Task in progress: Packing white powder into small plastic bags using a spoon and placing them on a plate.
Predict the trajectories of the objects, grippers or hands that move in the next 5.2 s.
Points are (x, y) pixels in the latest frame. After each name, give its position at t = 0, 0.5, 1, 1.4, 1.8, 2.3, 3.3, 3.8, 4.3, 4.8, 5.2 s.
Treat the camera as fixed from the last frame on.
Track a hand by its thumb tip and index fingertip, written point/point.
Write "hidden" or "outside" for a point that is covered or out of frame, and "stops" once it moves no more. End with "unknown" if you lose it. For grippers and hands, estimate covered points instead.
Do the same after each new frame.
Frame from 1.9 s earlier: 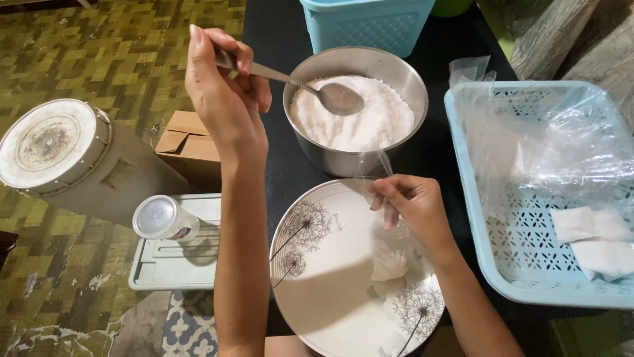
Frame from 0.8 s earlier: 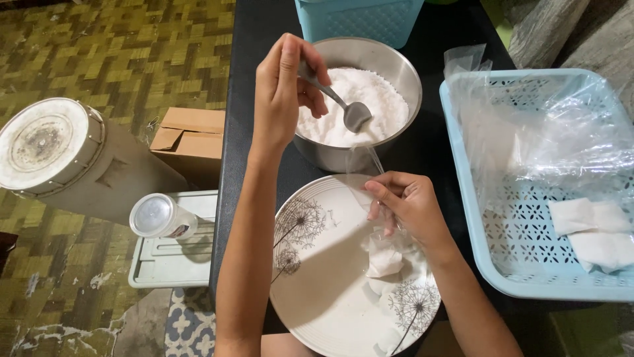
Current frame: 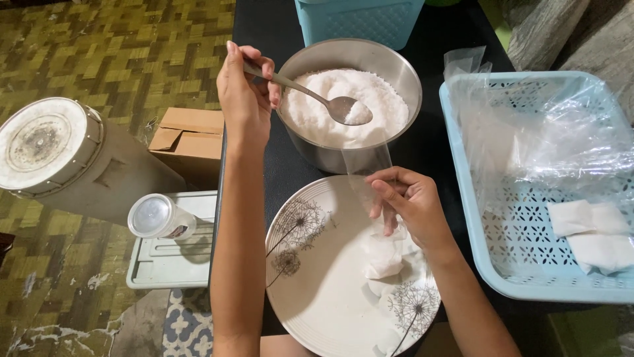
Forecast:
metal spoon: (309, 93) (299, 91) (305, 104) (327, 115) (358, 135) (376, 169) (290, 159) (274, 140) (251, 84) (322, 64) (343, 89)
small clear plastic bag with white powder: (379, 228) (379, 227) (380, 228) (385, 233) (386, 233) (386, 232) (396, 209) (383, 226) (401, 251) (382, 233) (382, 237)
left hand: (230, 45)/(258, 58) (212, 40)/(242, 54) (227, 35)/(258, 54) (268, 34)/(299, 63) (330, 56)/(348, 92) (367, 106)/(386, 138) (85, 104)/(184, 102) (73, 94)/(146, 88) (66, 78)/(134, 58) (263, 41)/(292, 44) (305, 49)/(328, 70)
right hand: (375, 184)/(366, 184) (374, 184)/(364, 188) (375, 184)/(366, 186) (382, 182)/(373, 188) (381, 180)/(377, 193) (398, 188)/(372, 182) (411, 191)/(396, 191) (406, 179)/(392, 186) (421, 224)/(411, 232) (368, 177)/(373, 179) (370, 178)/(362, 196)

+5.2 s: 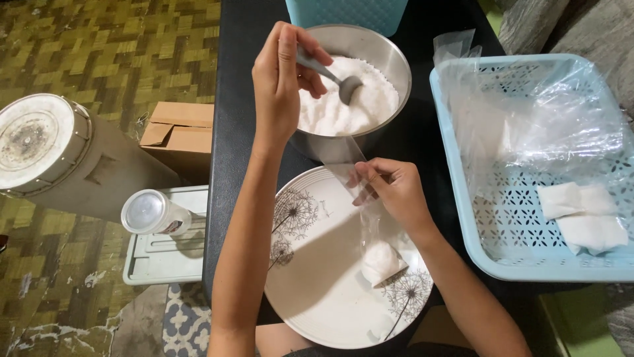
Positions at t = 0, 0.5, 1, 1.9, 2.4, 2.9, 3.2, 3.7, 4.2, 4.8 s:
metal spoon: (327, 73) (302, 76) (284, 78) (301, 100) (342, 117) (352, 129) (351, 131) (363, 146) (360, 147) (355, 135)
left hand: (286, 32)/(312, 53) (226, 29)/(257, 44) (195, 28)/(228, 41) (226, 11)/(263, 43) (305, 30)/(331, 67) (328, 47)/(350, 85) (326, 48)/(348, 88) (350, 85)/(373, 119) (346, 81)/(370, 117) (327, 59)/(357, 96)
right hand: (359, 165)/(352, 183) (365, 165)/(348, 172) (373, 163)/(354, 172) (375, 160)/(366, 186) (374, 160)/(366, 178) (369, 167)/(364, 171) (368, 169)/(361, 174) (370, 168)/(359, 179) (368, 170)/(362, 185) (368, 172)/(368, 189)

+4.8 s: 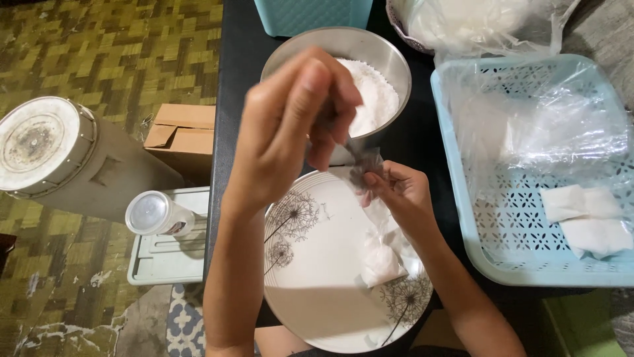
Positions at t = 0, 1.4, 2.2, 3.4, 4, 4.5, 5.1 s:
metal spoon: (347, 145) (230, 112) (227, 103) (309, 79) (280, 72) (278, 82) (308, 101)
small clear plastic bag with white powder: (377, 230) (381, 196) (381, 237) (374, 215) stops
left hand: (317, 70)/(349, 105) (75, 64)/(151, 65) (76, 37)/(163, 52) (262, 34)/(286, 53) (191, 35)/(223, 44) (182, 30)/(218, 41) (230, 25)/(263, 46)
right hand: (366, 177)/(367, 193) (408, 195)/(401, 178) (398, 219)/(396, 213) (364, 157)/(350, 170) (375, 154)/(351, 158) (380, 150)/(354, 158) (378, 150)/(363, 173)

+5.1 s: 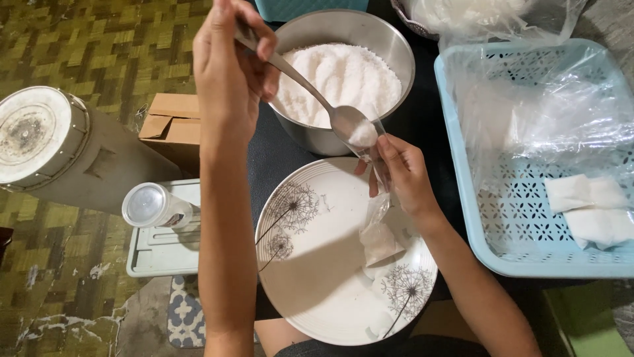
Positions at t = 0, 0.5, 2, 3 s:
metal spoon: (307, 86) (348, 106) (345, 106) (185, 72)
small clear plastic bag with white powder: (376, 208) (381, 209) (381, 209) (370, 221)
left hand: (221, 2)/(258, 26) (310, 18)/(337, 54) (285, 25)/(322, 61) outside/(23, 36)
right hand: (381, 139)/(365, 163) (383, 141)/(368, 166) (376, 151)/(372, 162) (362, 175)/(359, 149)

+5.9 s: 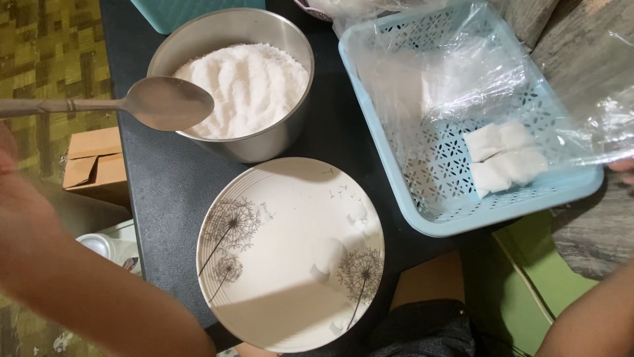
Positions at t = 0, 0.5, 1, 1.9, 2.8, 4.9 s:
metal spoon: hidden hidden hidden (90, 213) (68, 211) (183, 247)
small clear plastic bag with white powder: (515, 171) (488, 186) (490, 181) stops
small empty clear plastic bag: hidden hidden hidden hidden (446, 24) (317, 211)
right hand: (620, 125)/(612, 115) (487, 182)/(484, 182) (501, 178)/(503, 184) (433, 95)/(410, 50) outside unknown

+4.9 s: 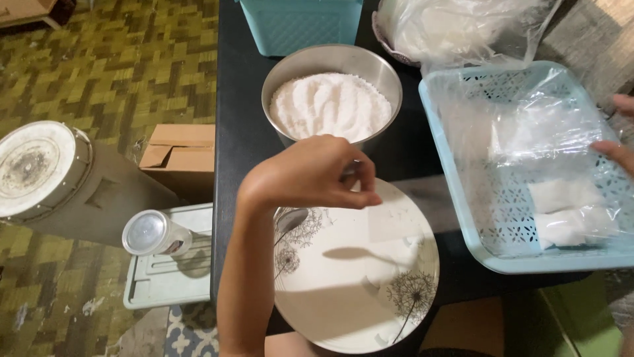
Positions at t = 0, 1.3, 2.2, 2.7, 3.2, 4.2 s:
metal spoon: (295, 215) (297, 172) (261, 69) (264, 98) (280, 95) (332, 114)
small empty clear plastic bag: (416, 208) (375, 210) (379, 212) (379, 216) stops
left hand: (376, 203)/(359, 205) (299, 88)/(322, 132) (232, 40)/(253, 50) (216, 47)/(237, 60) (203, 56)/(225, 63) (278, 46)/(299, 65)

